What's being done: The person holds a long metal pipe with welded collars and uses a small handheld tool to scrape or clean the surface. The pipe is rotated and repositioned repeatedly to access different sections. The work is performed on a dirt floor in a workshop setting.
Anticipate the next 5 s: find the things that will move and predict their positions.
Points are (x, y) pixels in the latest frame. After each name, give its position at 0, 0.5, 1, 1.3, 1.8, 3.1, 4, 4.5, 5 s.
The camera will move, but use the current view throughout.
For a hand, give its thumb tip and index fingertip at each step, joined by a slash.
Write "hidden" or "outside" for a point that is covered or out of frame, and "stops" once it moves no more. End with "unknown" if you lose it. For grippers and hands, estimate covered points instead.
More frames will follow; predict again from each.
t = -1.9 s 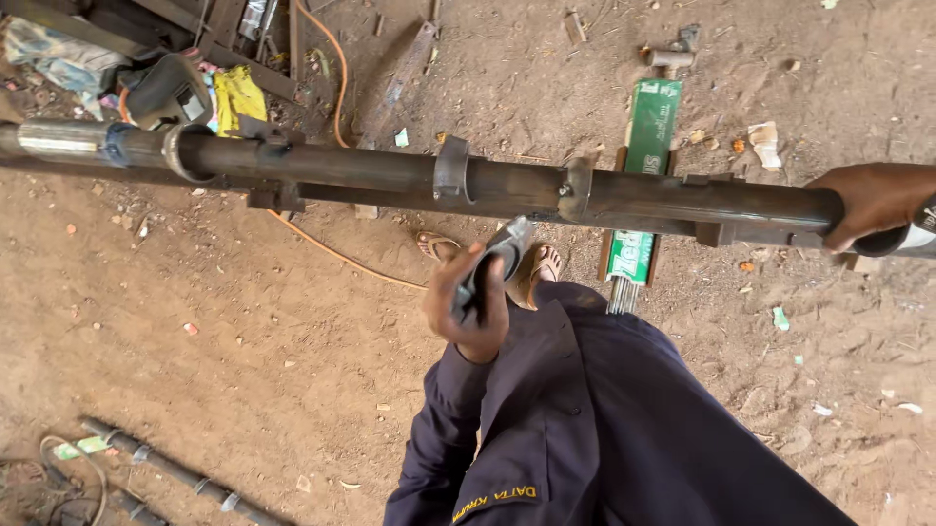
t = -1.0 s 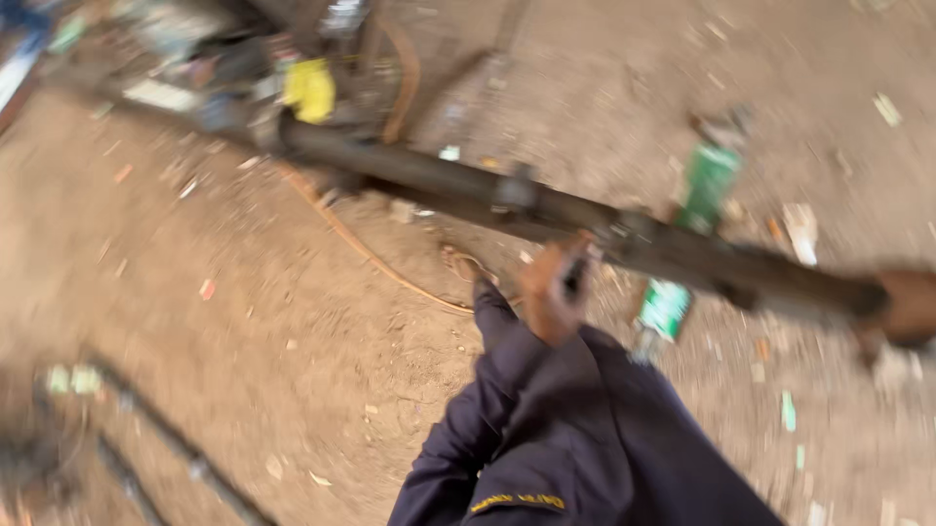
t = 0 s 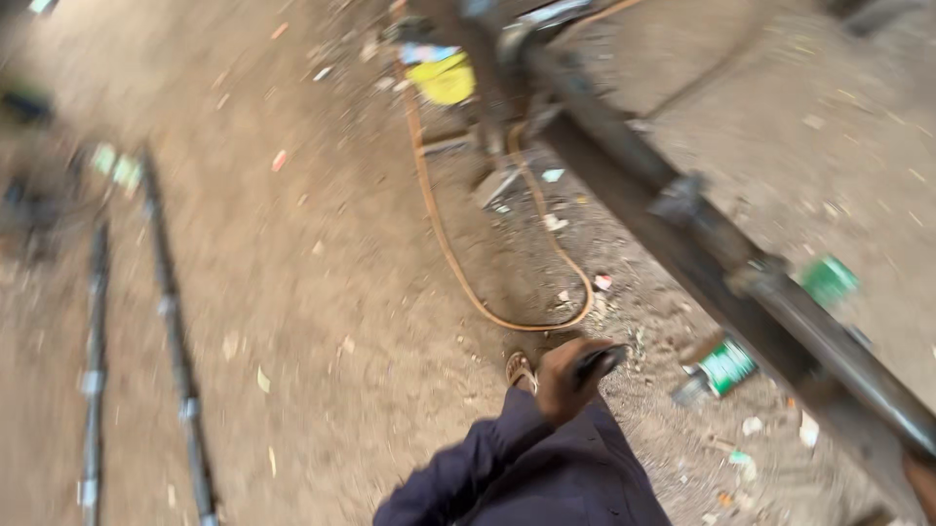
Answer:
long metal pipe with collars: (724, 248) (742, 287) (734, 293) (745, 309) (753, 320) (748, 299) (819, 402) (842, 450) (801, 425)
small grey metal collar-shaped scraping tool: (597, 362) (611, 385) (645, 375) (662, 307) (694, 284) (768, 430) (773, 449) outside outside
left hand: (610, 360)/(609, 345) (616, 383)/(612, 370) (647, 365)/(642, 351) (662, 310)/(657, 290) (689, 288)/(694, 271) (778, 428)/(780, 412) (776, 451)/(783, 438) outside outside
right hand: (872, 416)/(902, 411) (876, 444)/(922, 441) (888, 482)/(876, 464) (876, 474)/(908, 434) (877, 463)/(914, 449) (886, 471)/(872, 432) outside outside outside

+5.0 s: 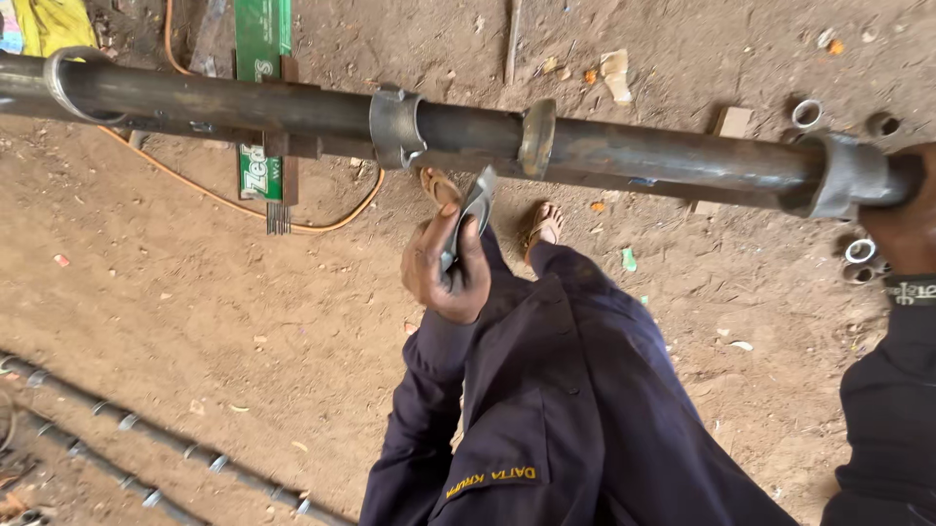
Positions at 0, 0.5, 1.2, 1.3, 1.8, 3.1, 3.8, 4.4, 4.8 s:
long metal pipe with collars: (461, 131) (474, 124) (470, 119) (475, 121) (465, 137) (484, 121) (499, 119) (492, 120) (481, 118)
small grey metal collar-shaped scraping tool: (469, 216) (495, 218) (476, 223) (482, 239) (490, 188) (439, 244) (478, 241) (492, 197) (502, 189)
left hand: (472, 218)/(454, 205) (498, 208)/(487, 191) (481, 220)/(464, 206) (487, 233)/(465, 220) (485, 203)/(470, 176) (431, 241)/(422, 230) (471, 234)/(463, 220) (499, 192)/(478, 169) (499, 191)/(487, 173)
right hand: (852, 182)/(877, 176) (852, 173)/(881, 168) (841, 213)/(862, 177) (841, 203)/(861, 162) (836, 195)/(889, 197) (868, 192)/(888, 155) (864, 192)/(904, 146) (857, 228)/(857, 156) (857, 229)/(859, 146)

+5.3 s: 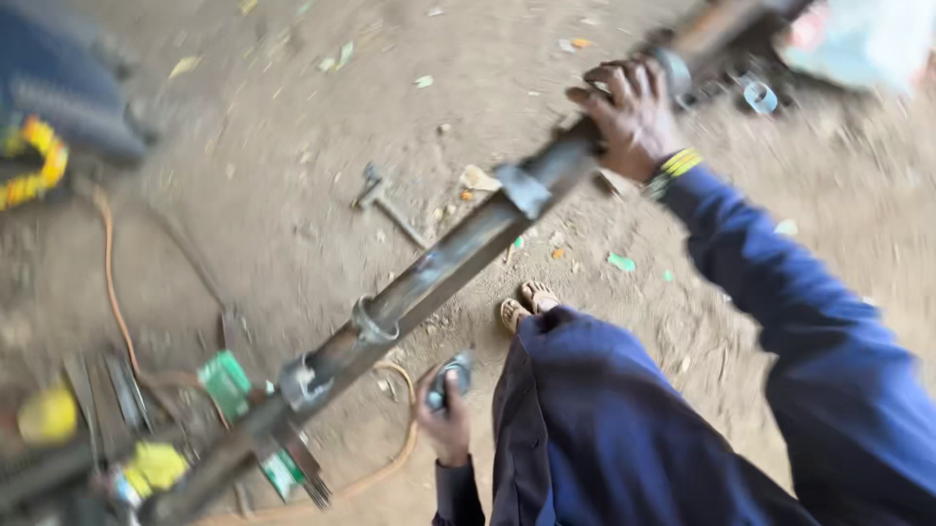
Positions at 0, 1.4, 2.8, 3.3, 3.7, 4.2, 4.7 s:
long metal pipe with collars: (409, 289) (540, 170) (559, 161) (555, 166) (567, 171) (574, 176) (575, 174)
small grey metal collar-shaped scraping tool: (449, 380) (673, 248) (643, 131) (670, 143) (682, 133) (681, 118) (669, 116)
left hand: (449, 376)/(440, 366) (677, 238)/(666, 230) (636, 131)/(622, 123) (667, 148)/(656, 144) (686, 137)/(672, 132) (674, 123)/(663, 114) (663, 114)/(644, 105)
right hand: (590, 153)/(574, 91) (843, 101)/(862, 73) outside outside outside outside outside

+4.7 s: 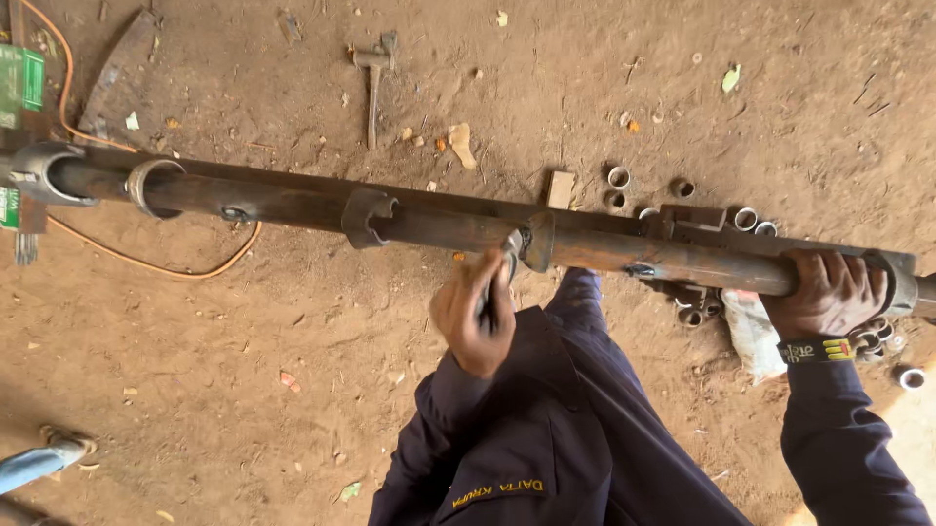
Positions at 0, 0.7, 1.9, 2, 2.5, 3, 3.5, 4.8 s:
long metal pipe with collars: (446, 229) (450, 227) (451, 224) (450, 226) (454, 224) (440, 226) (452, 225) (459, 205)
small grey metal collar-shaped scraping tool: (502, 270) (510, 264) (506, 277) (514, 286) (499, 274) (501, 245) (465, 284) (516, 268)
left hand: (503, 263)/(494, 245) (511, 263)/(507, 247) (514, 270)/(508, 252) (519, 282)/(510, 267) (508, 264)/(498, 250) (513, 226)/(509, 217) (467, 280)/(457, 267) (525, 269)/(516, 251)
right hand: (774, 259)/(788, 265) (775, 260)/(787, 266) (770, 254)/(785, 262) (769, 255)/(789, 264) (766, 254)/(788, 262) (765, 256)/(789, 264) (774, 253)/(792, 261) (788, 302)/(778, 256)

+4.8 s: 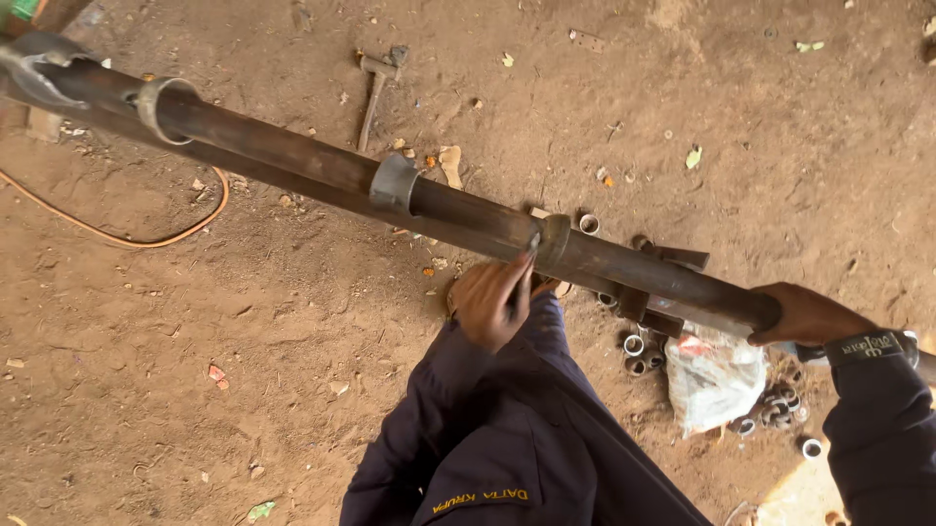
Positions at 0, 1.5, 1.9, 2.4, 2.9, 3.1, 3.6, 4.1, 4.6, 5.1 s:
long metal pipe with collars: (461, 209) (451, 225) (524, 238) (596, 258) (596, 258) (614, 257) (745, 318) (652, 295) (656, 292) (659, 290)
small grey metal collar-shaped scraping tool: (522, 270) (530, 337) (568, 346) (694, 415) (641, 452) (640, 455) (707, 441) (824, 385) (841, 392) (838, 387)
left hand: (529, 273)/(527, 252) (541, 335)/(542, 315) (573, 344)/(574, 327) (697, 410)/(689, 393) (642, 449)/(633, 430) (645, 449)/(636, 426) (720, 441)/(708, 412) (815, 393)/(821, 374) (832, 399)/(839, 388) (828, 394)/(833, 378)
right hand: (740, 349)/(734, 308) (730, 351)/(718, 296) (711, 329)/(694, 271) (680, 315)/(693, 256) (761, 343)/(793, 296) (701, 325)/(704, 291) outside outside outside outside

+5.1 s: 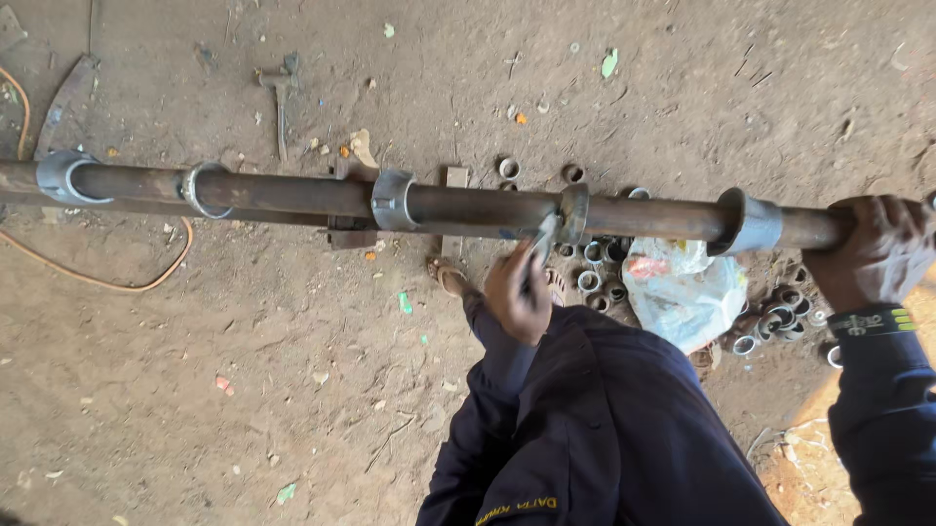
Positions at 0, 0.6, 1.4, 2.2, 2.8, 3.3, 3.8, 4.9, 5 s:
small grey metal collar-shaped scraping tool: (538, 251) (495, 281) (513, 276) (533, 241) (518, 269) (539, 235) (540, 234) (512, 274) (540, 237)
left hand: (535, 261)/(524, 242) (486, 277)/(477, 264) (507, 277)/(495, 261) (530, 248)/(522, 226) (518, 268)/(505, 254) (536, 237)/(529, 220) (538, 241)/(528, 214) (510, 270)/(501, 259) (545, 236)/(536, 218)
right hand: (829, 231)/(834, 226) (796, 244)/(794, 217) (812, 248)/(807, 211) (808, 242)/(803, 214) (801, 216)/(815, 204) (784, 280)/(785, 233) (779, 276)/(782, 224) (786, 280)/(785, 234) (783, 283)/(782, 235)

